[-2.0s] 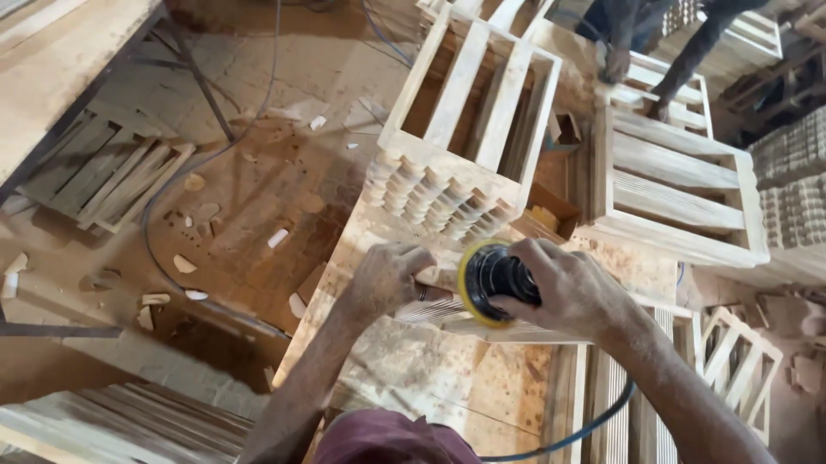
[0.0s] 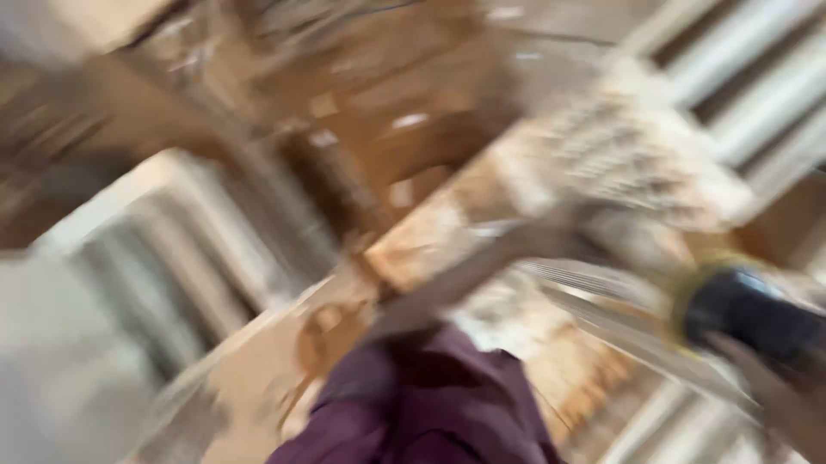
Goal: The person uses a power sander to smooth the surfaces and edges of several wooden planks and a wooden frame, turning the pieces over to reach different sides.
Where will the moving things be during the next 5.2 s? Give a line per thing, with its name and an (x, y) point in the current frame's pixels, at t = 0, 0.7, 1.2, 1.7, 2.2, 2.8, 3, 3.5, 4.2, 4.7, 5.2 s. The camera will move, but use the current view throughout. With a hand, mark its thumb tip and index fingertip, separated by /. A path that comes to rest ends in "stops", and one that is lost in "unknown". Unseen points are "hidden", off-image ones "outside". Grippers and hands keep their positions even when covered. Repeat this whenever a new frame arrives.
black and yellow power sander: (736, 316) (733, 301) (730, 296) (695, 273) (753, 329) (753, 319) (791, 343) (681, 252) (621, 226) (597, 214) (711, 306)
slatted wooden frame with scalloped edge: (632, 303) (676, 345) (672, 344) (670, 340) (718, 367) (711, 344) (707, 344) (695, 347) (676, 344) (678, 334) (675, 362)
left hand: (628, 263)/(644, 201) (593, 271)/(601, 241) (595, 272)/(603, 246) (600, 255)/(612, 236) (634, 280)/(652, 255) (637, 278)/(647, 255) (629, 275)/(636, 254) (620, 228)/(633, 207) (622, 247)/(626, 203) (615, 257)/(619, 231) (623, 284)/(624, 260)
right hand: (687, 339)/(747, 285) (718, 306)/(761, 277) (691, 303)/(747, 267) (662, 271)/(714, 236) (723, 312)/(764, 299) (720, 321)/(772, 297) (766, 336)/(812, 325) (658, 250)/(708, 226) (599, 239)/(625, 190) (574, 194)/(601, 164) (675, 309)/(711, 273)

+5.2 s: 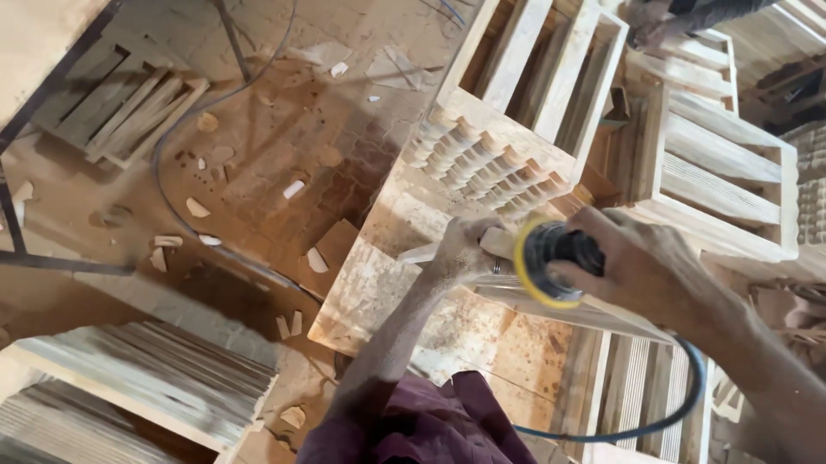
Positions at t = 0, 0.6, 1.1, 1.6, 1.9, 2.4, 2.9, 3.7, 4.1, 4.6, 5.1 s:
black and yellow power sander: (558, 259) (655, 286) (644, 273) (526, 236) (718, 302) (516, 342) (517, 327) stops
slatted wooden frame with scalloped edge: (581, 304) (599, 281) (594, 272) (595, 260) (600, 260) (551, 276) (617, 285) (709, 252) (513, 215) (542, 50) (566, 30)
left hand: (515, 262)/(507, 242) (490, 256)/(483, 230) (470, 209)/(484, 208) (457, 204)/(468, 199) (444, 209)/(459, 207) (392, 211)/(407, 210) (404, 210)/(430, 209) (484, 302)/(467, 272) (352, 282)/(358, 261) (401, 87)/(402, 80) (439, 209)/(433, 206)
right hand: (543, 270)/(555, 229) (672, 275)/(696, 255) (661, 282)/(716, 286) (558, 267)/(593, 243) (754, 310)/(821, 304) (538, 337)/(568, 334) (723, 312)/(680, 277) (761, 391)/(710, 333) (552, 329)/(540, 321) (575, 169)/(582, 161) (591, 287)/(610, 289)

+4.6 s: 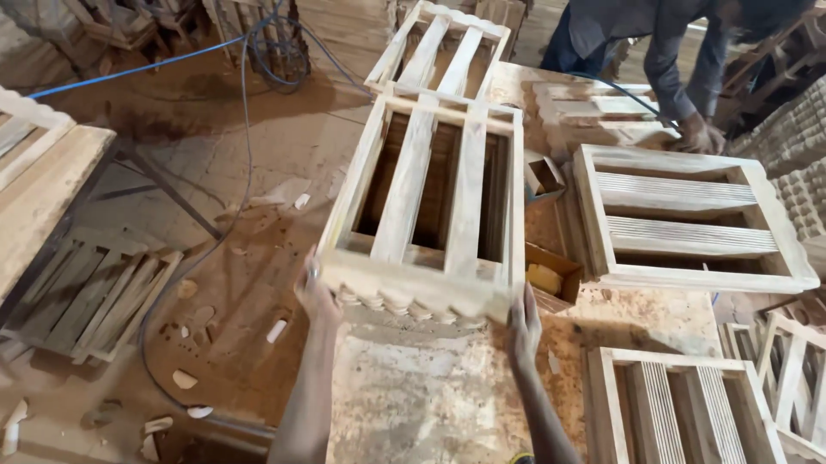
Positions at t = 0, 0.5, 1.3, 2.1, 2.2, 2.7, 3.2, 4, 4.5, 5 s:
black and yellow power sander: (523, 459) (523, 459) outside outside outside outside outside outside (540, 382) (541, 408)
slatted wooden frame with scalloped edge: (432, 200) (453, 174) stops
slatted wooden frame with scalloped edge: (684, 415) (684, 415) outside outside outside outside outside (457, 412) (445, 394) (449, 381)
left hand: (314, 261)/(318, 250) (380, 375)/(375, 371) outside outside/(454, 432) outside/(440, 455) outside outside (437, 458)/(430, 430) (453, 416)/(443, 381) (450, 404)/(441, 378)
right hand: (518, 299)/(529, 283) (595, 428)/(620, 427) outside outside outside outside outside outside (539, 375)/(545, 371) (540, 406)/(546, 402)

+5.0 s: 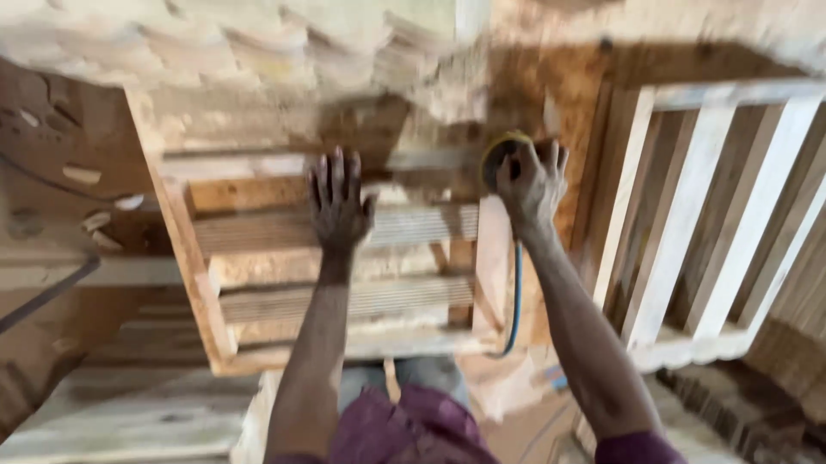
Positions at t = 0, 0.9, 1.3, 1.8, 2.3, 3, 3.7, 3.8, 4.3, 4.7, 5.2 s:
black and yellow power sander: (508, 164) (513, 280) (510, 333) (528, 249) (506, 134) (527, 293) (531, 302) (533, 283) (506, 126) (426, 132) (307, 147)
slatted wooden frame with scalloped edge: (338, 258) (360, 235) (361, 231) (353, 237) (354, 248) (365, 234) (372, 243) (376, 253) (372, 246) (351, 257) (346, 256)
left hand: (377, 192)/(354, 156) (395, 166)/(376, 133) (393, 162)/(373, 130) (393, 168)/(368, 131) (384, 171)/(368, 138) (394, 163)/(373, 133) (415, 180)/(390, 145) (424, 193)/(398, 156) (222, 241)/(193, 241) (221, 241)/(216, 248) (236, 235)/(225, 238)
right hand: (507, 160)/(516, 153) (507, 283)/(515, 282) (500, 337)/(504, 338) (522, 255)/(530, 248) (513, 154)/(525, 131) (511, 313)/(524, 306) (520, 309)/(540, 298) (525, 286)/(543, 275) (509, 105)/(518, 101) (425, 122)/(434, 119) (299, 145)/(307, 138)

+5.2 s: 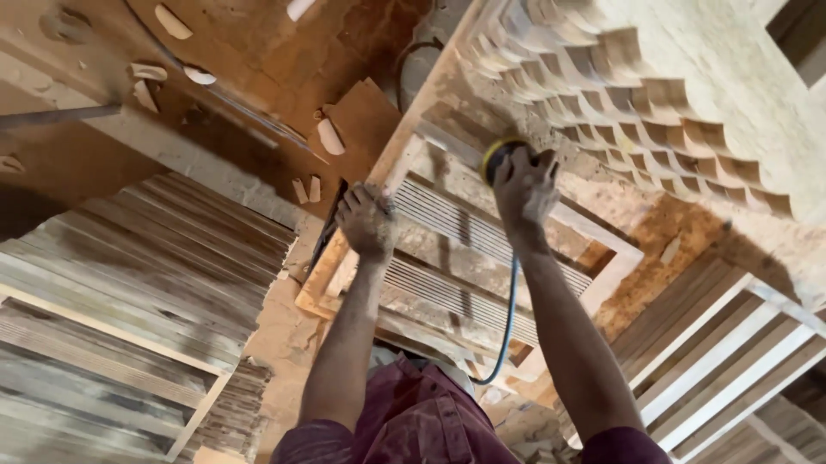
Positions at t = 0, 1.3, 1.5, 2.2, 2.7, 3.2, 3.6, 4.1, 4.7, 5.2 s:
black and yellow power sander: (508, 164) (631, 216) (536, 178) (421, 163) (459, 114) (396, 239) (384, 210) (359, 222) (399, 188) (404, 291)
slatted wooden frame with scalloped edge: (478, 264) (508, 238) (504, 240) (495, 245) (501, 241) (493, 255) (473, 179) (469, 180) (533, 211) (513, 235)
left hand: (383, 190)/(359, 184) (399, 175)/(364, 153) (394, 203)/(359, 185) (363, 246)/(348, 237) (365, 240)/(352, 232) (393, 226)/(376, 207) (380, 189)/(366, 170) (392, 185)/(338, 176) (422, 261)/(388, 257) (373, 251)/(323, 235)
right hand: (508, 159)/(516, 158) (645, 201)/(656, 199) (539, 165)/(548, 155) (412, 175)/(415, 151) (454, 122)/(458, 100) (410, 181)/(410, 167) (402, 115)/(405, 100) (407, 116)/(412, 103) (386, 180)/(386, 168) (393, 306)/(392, 296)

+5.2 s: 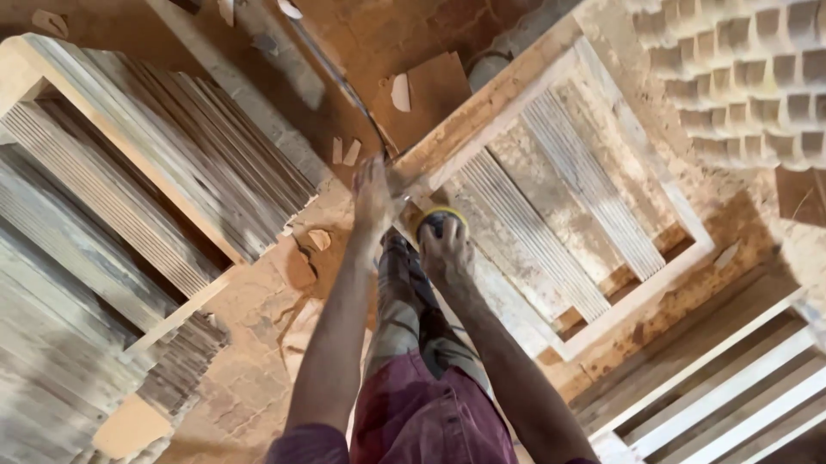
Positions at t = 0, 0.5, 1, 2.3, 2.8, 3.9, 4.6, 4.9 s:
black and yellow power sander: (440, 228) (488, 271) (495, 303) (560, 369) (562, 280) (595, 333) (533, 140) (495, 89)
slatted wooden frame with scalloped edge: (555, 213) (550, 217) (530, 222) (518, 224) (515, 213) (513, 222) (514, 207) (517, 203)
left hand: (416, 188)/(375, 154) (414, 206)/(382, 158) (405, 200)/(380, 158) (390, 197)/(367, 153) (381, 199)/(362, 153) (375, 192)/(371, 160) (377, 199)/(353, 156) (377, 188)/(360, 153)
right hand: (424, 240)/(427, 229) (485, 271)/(481, 270) (486, 299)/(488, 299) (572, 372)/(574, 377) (565, 280)/(573, 282) (602, 336)/(609, 340) (528, 143)/(548, 128) (477, 85)/(495, 66)

